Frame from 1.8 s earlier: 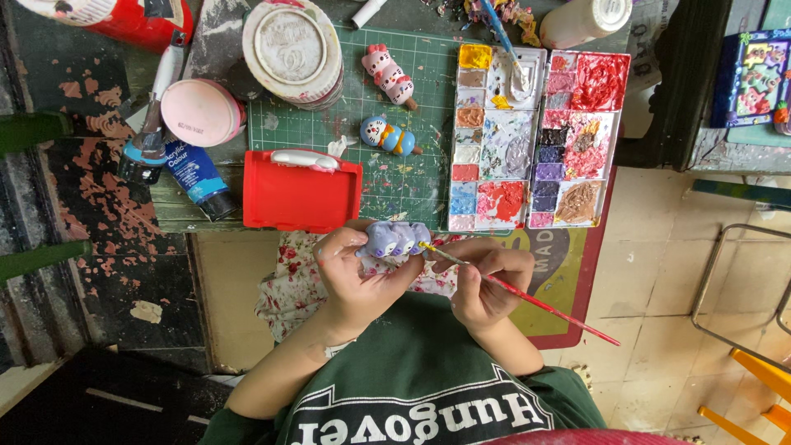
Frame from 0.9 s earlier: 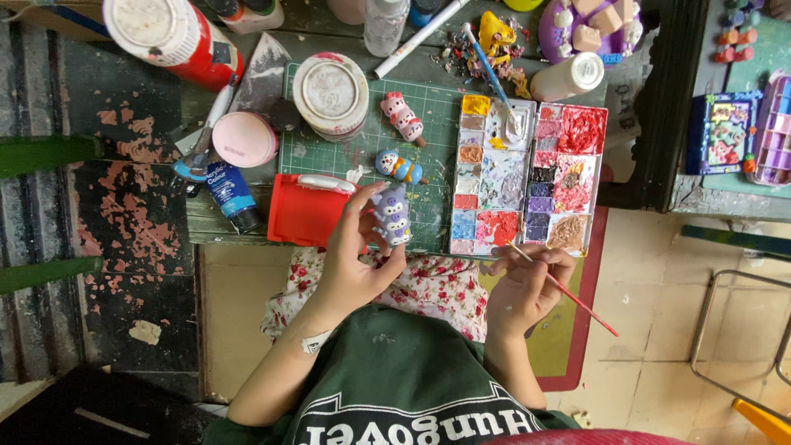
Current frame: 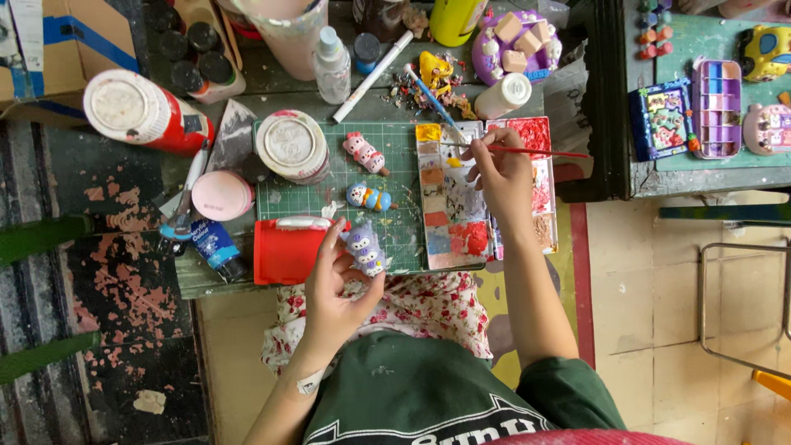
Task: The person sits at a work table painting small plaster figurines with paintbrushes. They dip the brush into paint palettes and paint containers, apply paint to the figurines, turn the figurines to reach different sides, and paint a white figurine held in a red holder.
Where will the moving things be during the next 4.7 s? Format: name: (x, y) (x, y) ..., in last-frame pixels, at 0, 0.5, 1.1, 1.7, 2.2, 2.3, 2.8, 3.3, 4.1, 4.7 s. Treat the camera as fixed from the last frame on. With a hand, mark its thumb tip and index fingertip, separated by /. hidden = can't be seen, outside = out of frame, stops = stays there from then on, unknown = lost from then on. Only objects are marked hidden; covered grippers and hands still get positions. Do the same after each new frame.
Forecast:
purple stacked-animal figurine: (365, 250) (368, 252) (370, 252) (373, 253) (387, 262) (393, 265) (415, 295) (425, 313) (399, 300) (356, 289)
long red paintbrush: (517, 151) (524, 160) (523, 184) (520, 202) (513, 275) (491, 278) (523, 262) (565, 282) (525, 262) (531, 158)
left hand: (382, 273)/(341, 218) (385, 277)/(348, 222) (387, 279)/(351, 223) (389, 278)/(351, 221) (404, 286)/(369, 240) (410, 292)/(376, 245) (425, 328)/(398, 272) (427, 356)/(412, 279) (409, 342)/(381, 267) (341, 330)/(353, 251)
right hand: (476, 141)/(483, 144) (486, 150)/(491, 151) (487, 177)/(492, 173) (499, 184)/(496, 179) (476, 255)/(479, 245) (455, 258)/(462, 250) (480, 267)/(478, 266) (498, 290)/(486, 284) (491, 269)/(485, 266) (483, 142)/(493, 143)

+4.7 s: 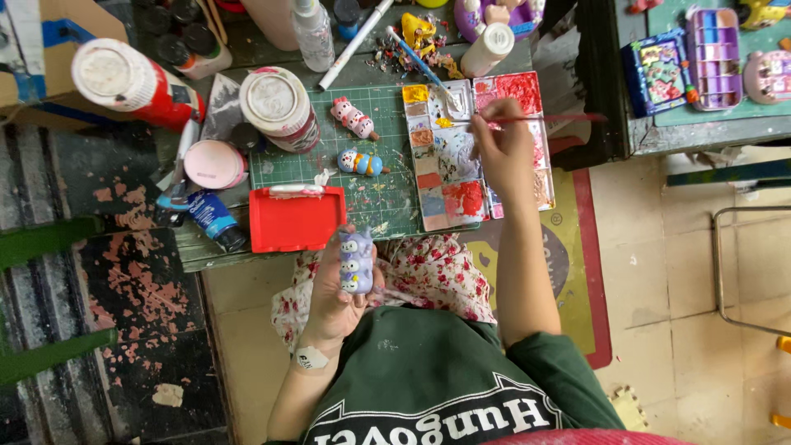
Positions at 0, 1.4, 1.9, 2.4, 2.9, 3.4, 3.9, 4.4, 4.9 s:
purple stacked-animal figurine: (356, 261) (388, 301) (394, 309) (395, 315) stops
long red paintbrush: (524, 119) (540, 243) (542, 251) (556, 283) (565, 315) (565, 321) (567, 322) (566, 328) (566, 333)
left hand: (342, 299)/(351, 225) (379, 355)/(389, 253) (387, 362)/(391, 259) (391, 371)/(396, 272) (395, 374)/(399, 275) stops
right hand: (475, 107)/(485, 107) (497, 261)/(479, 255) (483, 274)/(472, 261) (480, 292)/(473, 277) (479, 316)/(475, 285) (477, 319)/(471, 288) (477, 317)/(469, 290) (475, 319)/(470, 289) (476, 321)/(461, 295)

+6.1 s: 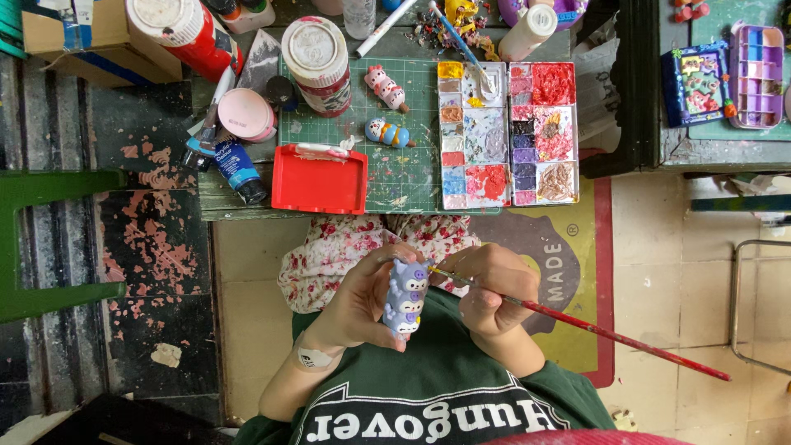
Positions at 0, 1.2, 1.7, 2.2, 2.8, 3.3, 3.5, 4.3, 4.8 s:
long red paintbrush: (578, 324) (589, 271) (564, 221) (563, 219) (563, 223) (563, 222) (566, 219) (590, 280) (588, 285)
left hand: (403, 350)/(412, 256) (386, 348)/(410, 253) (376, 345)/(415, 255) (373, 350)/(414, 261) (378, 349)/(416, 262) (379, 354)/(416, 262) (380, 354)/(416, 263) (386, 354)/(413, 264) (387, 354)/(410, 264)
right hand: (485, 299)/(476, 275) (543, 270)/(515, 257) (489, 257)/(472, 257) (489, 259)/(471, 258) (484, 258)/(468, 257) (485, 257)/(468, 255) (492, 254)/(474, 254) (492, 284)/(478, 263) (492, 286)/(478, 265)

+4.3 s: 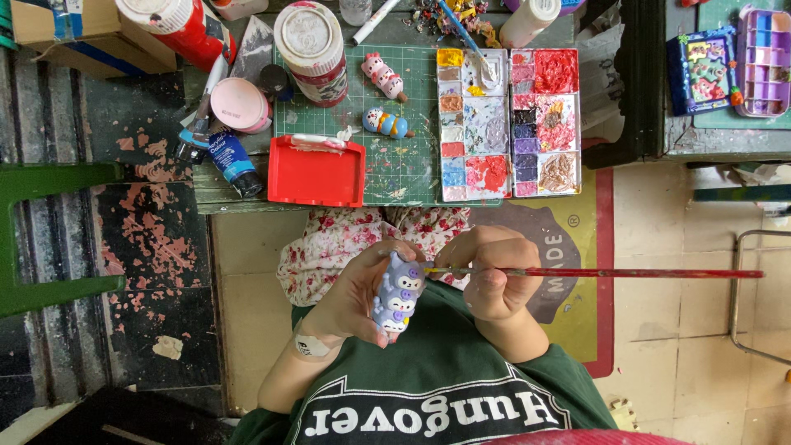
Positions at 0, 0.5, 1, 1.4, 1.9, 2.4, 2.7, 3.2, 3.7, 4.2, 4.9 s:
long red paintbrush: (592, 273) (590, 278) (590, 285) (589, 282) (587, 275) (587, 276) (584, 253) (584, 250) (587, 255) stops
right hand: (492, 278)/(478, 257) (492, 280)/(478, 258) (490, 279)/(480, 259) (490, 278)/(479, 259) (490, 273)/(478, 258) (489, 279)/(477, 259) (512, 267)/(484, 273) (495, 262)/(477, 252) (499, 266)/(480, 252) (490, 263)/(472, 253) (492, 266)/(476, 255)

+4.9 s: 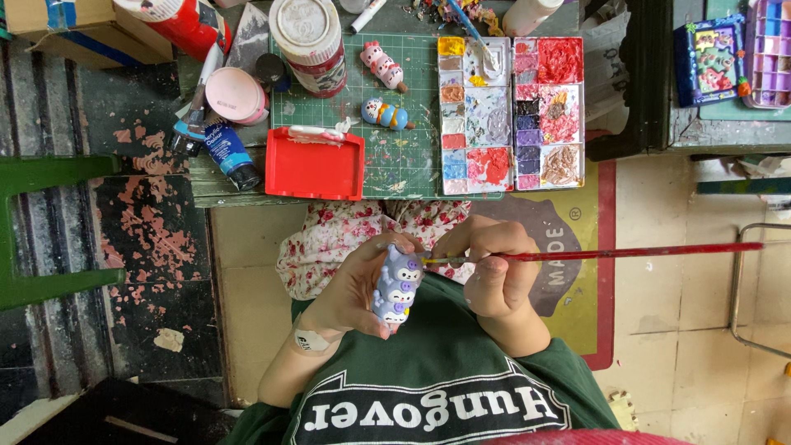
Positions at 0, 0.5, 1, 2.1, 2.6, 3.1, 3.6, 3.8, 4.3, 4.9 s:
purple stacked-animal figurine: (397, 286) (394, 265) (382, 208) (425, 252) stops
long red paintbrush: (590, 255) (620, 243) (624, 192) (578, 253) (584, 263) stops
left hand: (386, 337)/(409, 247) (389, 315)/(395, 227) (397, 240)/(370, 179) (434, 281)/(428, 225) (433, 283)/(432, 236) stops
right hand: (494, 261)/(477, 249) (556, 249)/(523, 233) (615, 180)/(581, 179) (514, 253)/(501, 227) (510, 259)/(486, 247) (506, 257)/(484, 243) stops

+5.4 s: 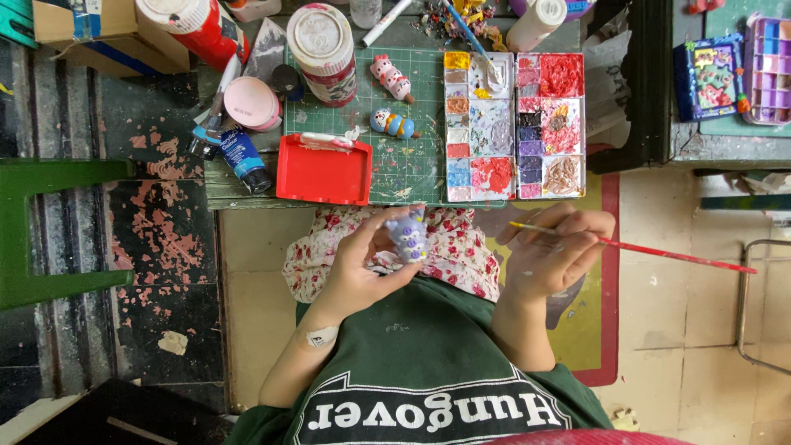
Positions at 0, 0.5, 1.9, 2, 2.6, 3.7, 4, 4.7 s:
purple stacked-animal figurine: (408, 235) (401, 219) (367, 234) (362, 229) (363, 231) (383, 238) (394, 246) (400, 262)
long red paintbrush: (632, 247) (539, 227) (585, 127) (588, 121) (541, 72) (531, 171) (509, 217) (529, 279)
left hand: (419, 266)/(406, 209) (422, 240)/(388, 200) (400, 237)/(339, 230) (395, 233)/(334, 223) (396, 236)/(336, 225) (413, 240)/(356, 230) (425, 247)/(370, 240) (426, 264)/(380, 267)
right hand: (597, 239)/(571, 225) (471, 215)/(486, 210) (536, 147)/(545, 155) (509, 108)/(517, 108) (492, 74)/(501, 77) (503, 169)/(497, 169) (482, 222)/(479, 219) (457, 266)/(461, 259)

